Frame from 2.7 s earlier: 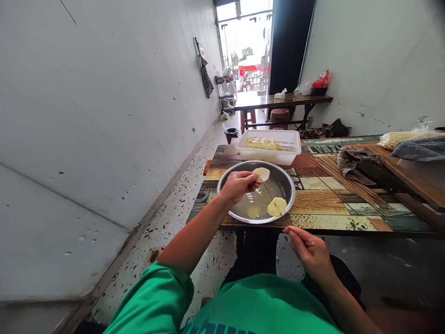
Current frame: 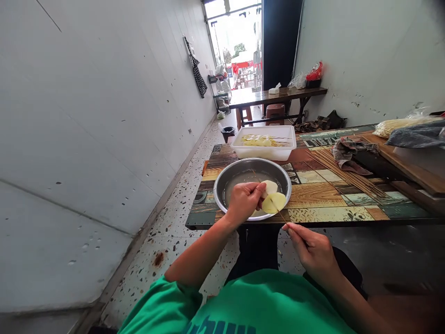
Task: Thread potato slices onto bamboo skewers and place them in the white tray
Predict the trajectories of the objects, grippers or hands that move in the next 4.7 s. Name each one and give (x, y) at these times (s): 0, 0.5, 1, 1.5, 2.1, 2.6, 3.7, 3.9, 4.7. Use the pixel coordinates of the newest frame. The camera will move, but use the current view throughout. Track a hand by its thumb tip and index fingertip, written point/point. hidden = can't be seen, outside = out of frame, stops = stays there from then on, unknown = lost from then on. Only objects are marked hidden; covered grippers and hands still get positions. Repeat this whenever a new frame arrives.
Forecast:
bamboo skewer: (271, 201) (271, 193) (286, 198) (275, 199) (304, 189) (296, 185) (269, 203) (269, 202) (267, 200)
large yellow potato slice: (274, 203) (274, 191) (292, 208) (285, 217) (308, 196) (304, 199) (282, 217) (283, 218) (279, 215)
pale potato slice: (269, 188) (265, 178) (275, 173) (273, 185) (300, 178) (296, 181) (270, 201) (271, 201) (268, 199)
left hand: (268, 180)/(265, 197) (270, 187)/(276, 202) (281, 192)/(282, 205) (273, 178)/(274, 193) (258, 189)/(264, 181) (252, 209)/(252, 206) (244, 169)/(243, 172) stops
right hand: (291, 231)/(281, 227) (288, 226)/(279, 223) (297, 227)/(288, 229) (294, 235)/(286, 238) (312, 213)/(305, 214) (308, 218)/(302, 219) (290, 233)/(286, 238) (290, 233)/(286, 238) (287, 229)/(283, 236)

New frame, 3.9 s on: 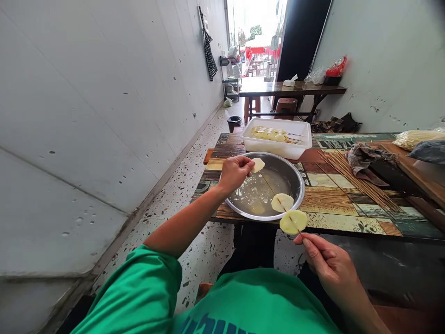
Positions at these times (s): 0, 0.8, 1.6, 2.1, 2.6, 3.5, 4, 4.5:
bamboo skewer: (280, 203) (278, 200) (281, 203) (282, 204) (284, 204) (288, 201) (290, 202) (320, 188)
large yellow potato slice: (293, 222) (290, 218) (293, 221) (293, 223) (297, 223) (301, 220) (301, 221) (331, 208)
pale potato slice: (282, 202) (279, 199) (281, 202) (282, 204) (283, 203) (290, 202) (290, 202) (320, 187)
angular potato slice: (257, 165) (259, 166) (260, 169) (263, 169) (264, 167) (268, 168) (272, 169) (305, 159)
left hand: (256, 163)/(254, 166) (257, 165)/(255, 168) (259, 166)/(255, 168) (261, 165)/(259, 169) (262, 164)/(258, 167) (265, 166)/(263, 167) (271, 167)/(266, 171) (268, 167)/(269, 167)
right hand: (302, 240)/(293, 243) (299, 235)/(291, 241) (305, 236)/(298, 244) (302, 245)/(296, 235) (308, 241)/(302, 246) (310, 235)/(302, 238) (310, 239)/(301, 239) (334, 227)/(325, 224)

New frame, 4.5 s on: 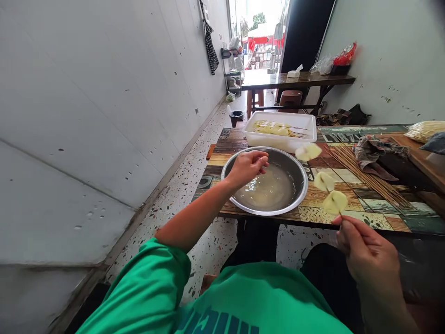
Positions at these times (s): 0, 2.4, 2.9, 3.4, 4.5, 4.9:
bamboo skewer: (324, 183) hidden hidden hidden hidden (294, 197)
large yellow potato slice: (335, 202) hidden hidden hidden hidden (308, 217)
pale potato slice: (324, 182) hidden hidden hidden hidden (296, 198)
angular potato slice: (308, 152) hidden hidden hidden hidden (285, 184)
small round potato slice: hidden hidden hidden (269, 175) (272, 167) (273, 165)
left hand: (270, 162)/(271, 161) (264, 172)/(266, 169) (263, 171)/(268, 168) (270, 175)/(269, 175) (270, 165)/(270, 167) (271, 162)/(269, 163)

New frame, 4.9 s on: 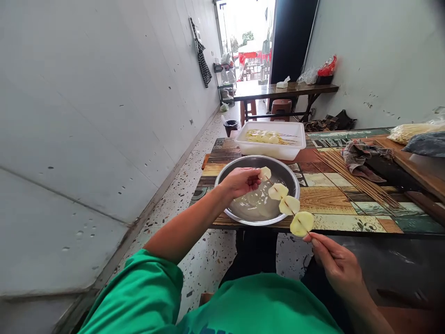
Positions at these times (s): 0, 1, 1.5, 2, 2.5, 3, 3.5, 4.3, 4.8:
bamboo skewer: (287, 204) (295, 196) (291, 199) (287, 201) (282, 204) stops
large yellow potato slice: (302, 224) (308, 216) (305, 218) (301, 221) (297, 223) stops
pale potato slice: (289, 205) (297, 197) (293, 200) (289, 203) (285, 206) stops
angular potato slice: (278, 192) (288, 183) (283, 187) (279, 190) (274, 194) stops
small round potato slice: (265, 173) (280, 175) (276, 179) (271, 183) (267, 187) stops
small yellow potato slice: hidden hidden hidden (251, 184) (259, 170) stops
left hand: (262, 171)/(261, 172) (251, 175)/(252, 174) (239, 207)/(242, 201) (251, 186)/(248, 183) (256, 169)/(252, 170) (258, 170)/(256, 172) (256, 169)/(255, 171) (257, 171)/(255, 173) (260, 172)/(257, 174)
right hand: (312, 242)/(302, 239) (316, 234)/(307, 231) unknown

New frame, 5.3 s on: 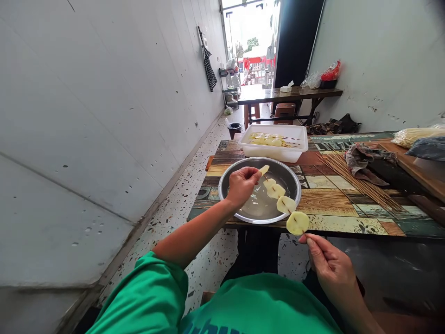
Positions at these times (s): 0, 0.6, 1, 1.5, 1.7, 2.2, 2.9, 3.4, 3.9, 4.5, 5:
bamboo skewer: (284, 203) (281, 201) (279, 204) (278, 204) (280, 201) (280, 202) (284, 203) (282, 197) (284, 189) (285, 189) (289, 186)
large yellow potato slice: (298, 223) (294, 221) (291, 223) (290, 223) (292, 222) (292, 222) (297, 221) (295, 215) (292, 208) (296, 213) (299, 210)
pale potato slice: (286, 205) (283, 203) (281, 205) (280, 206) (282, 204) (282, 205) (287, 205) (284, 198) (288, 190) (293, 196) (297, 194)
angular potato slice: (276, 191) (274, 190) (272, 193) (272, 192) (274, 191) (274, 192) (278, 193) (275, 186) (278, 176) (280, 178) (283, 174)
small round potato slice: (270, 185) (269, 182) (267, 186) (266, 184) (268, 183) (267, 184) (271, 185) (268, 179) (271, 167) (275, 167) (279, 164)
small yellow potato slice: (264, 170) (261, 169) (262, 172) (261, 171) (263, 170) (262, 171) (265, 172) (262, 167) (267, 156) (272, 155) (276, 153)
left hand: (263, 172)/(261, 174) (263, 172)/(259, 174) (261, 175)/(259, 175) (261, 173)/(257, 175) (261, 171)/(256, 173) (259, 172)/(256, 172) (259, 175)/(260, 174) (259, 167)/(255, 169) (286, 188)/(285, 189) (298, 193)/(298, 203) (296, 189)/(296, 200)
right hand: (307, 241)/(299, 243) (302, 239)/(294, 237) (300, 239)/(292, 240) (299, 242)/(292, 235) (300, 241)/(291, 233) (299, 240)/(292, 234) (302, 233)/(296, 233) (301, 231)/(297, 225) (300, 220)/(290, 221) (301, 227)/(289, 228) (305, 225)/(294, 231)

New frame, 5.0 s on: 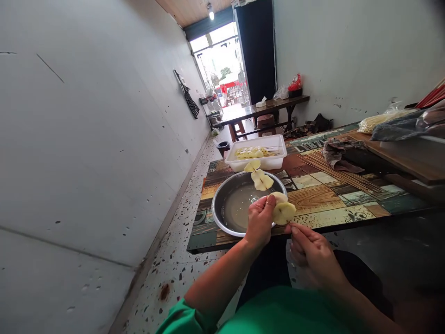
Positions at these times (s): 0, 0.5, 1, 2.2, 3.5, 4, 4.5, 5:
bamboo skewer: (271, 193) (273, 196) (269, 203) (273, 202) (275, 202) (275, 202) (290, 193) (267, 204)
large yellow potato slice: (284, 213) (287, 215) (283, 221) (288, 221) (288, 219) (288, 220) (304, 210) (283, 218)
pale potato slice: (279, 199) (278, 198) (272, 205) (275, 206) (280, 206) (280, 206) (296, 197) (274, 207)
angular potato slice: (264, 183) (264, 186) (263, 190) (266, 192) (271, 197) (270, 195) (285, 186) (263, 199)
small round potato slice: (258, 175) (258, 180) (254, 185) (257, 186) (259, 184) (259, 185) (274, 174) (251, 190)
small yellow potato slice: (252, 166) (251, 171) (247, 176) (250, 176) (252, 175) (252, 177) (266, 166) (239, 181)
left hand: (276, 194)/(281, 204) (277, 194)/(284, 201) (263, 187)/(264, 185) (271, 191)/(275, 195) (272, 195)/(273, 199) (270, 194)/(271, 197) (243, 189)/(247, 190) (233, 178)/(238, 179)
right hand: (291, 227)/(286, 235) (296, 231)/(288, 226) (292, 235)/(286, 239) (296, 239)/(288, 233) (295, 235)/(290, 238) (297, 235)/(292, 238) (310, 226)/(304, 227) (291, 230)/(288, 232)

